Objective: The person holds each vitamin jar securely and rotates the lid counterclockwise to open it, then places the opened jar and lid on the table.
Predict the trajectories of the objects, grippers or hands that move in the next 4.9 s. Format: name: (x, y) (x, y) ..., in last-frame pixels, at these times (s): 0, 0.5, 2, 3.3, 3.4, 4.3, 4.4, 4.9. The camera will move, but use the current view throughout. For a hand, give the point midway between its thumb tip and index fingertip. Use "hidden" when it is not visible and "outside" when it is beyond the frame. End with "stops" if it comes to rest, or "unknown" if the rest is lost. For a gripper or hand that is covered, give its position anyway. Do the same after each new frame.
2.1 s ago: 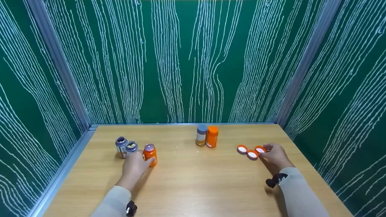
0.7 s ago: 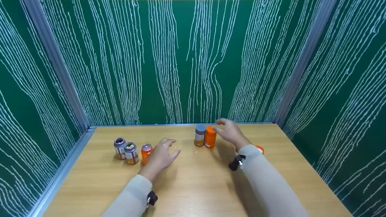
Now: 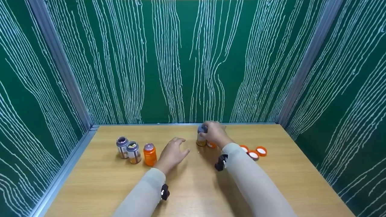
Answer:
gray vitamin jar with white and yellow label: (201, 138) (200, 140) (187, 143) (190, 153) (190, 153) (189, 150) stops
gray jar lid with orange rim: (202, 128) (200, 130) (193, 135) (198, 144) (198, 144) (196, 142) stops
left hand: (196, 144) (197, 146) (197, 142) (201, 153) (201, 153) (200, 149) stops
right hand: (208, 129) (206, 131) (199, 134) (202, 142) stops

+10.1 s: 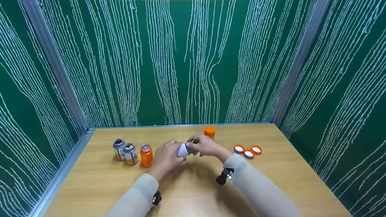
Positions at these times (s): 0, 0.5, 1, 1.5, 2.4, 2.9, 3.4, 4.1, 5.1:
gray jar lid with orange rim: (190, 148) (190, 147) (191, 148) (190, 150) (190, 149) (190, 149) (190, 146) (200, 141) (225, 143)
right hand: (194, 144) (196, 146) (195, 142) (194, 146) (194, 141) (195, 145) (197, 147) (205, 139) (233, 143)

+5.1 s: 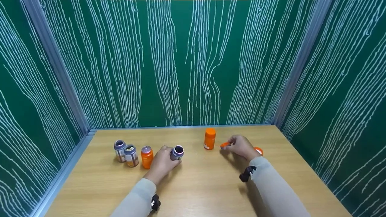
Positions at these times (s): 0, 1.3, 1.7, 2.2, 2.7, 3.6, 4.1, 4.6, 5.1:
orange vitamin jar: (209, 141) (209, 141) (209, 141) (207, 142) (202, 142) (191, 146) (196, 149) (195, 153) (194, 153)
orange jar lid: (210, 131) (210, 131) (210, 131) (209, 133) (208, 132) (199, 141) (202, 145) (201, 148) (202, 148)
left hand: (186, 155) (182, 152) (183, 144) (187, 144) (198, 145) (202, 145) (206, 148) (206, 153) (205, 153)
right hand: (233, 145) (230, 141) (221, 131) (215, 133) (212, 132) (203, 135) (206, 137) (206, 142) (205, 141)

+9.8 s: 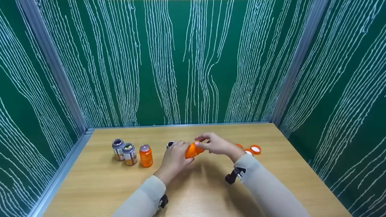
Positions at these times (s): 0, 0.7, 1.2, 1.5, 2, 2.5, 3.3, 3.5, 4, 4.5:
orange vitamin jar: (191, 151) (191, 151) (190, 151) (190, 152) (190, 152) (190, 152) (164, 152) (149, 154) (119, 166) (113, 169)
orange jar lid: (199, 148) (198, 146) (197, 146) (199, 147) (197, 147) (200, 145) (206, 144) (209, 143) (211, 147) (212, 149)
left hand: (201, 151) (201, 151) (201, 151) (201, 150) (200, 152) (199, 151) (174, 149) (159, 152) (129, 162) (121, 164)
right hand: (203, 141) (202, 144) (202, 144) (201, 141) (202, 145) (205, 145) (214, 143) (217, 142) (219, 147) (220, 150)

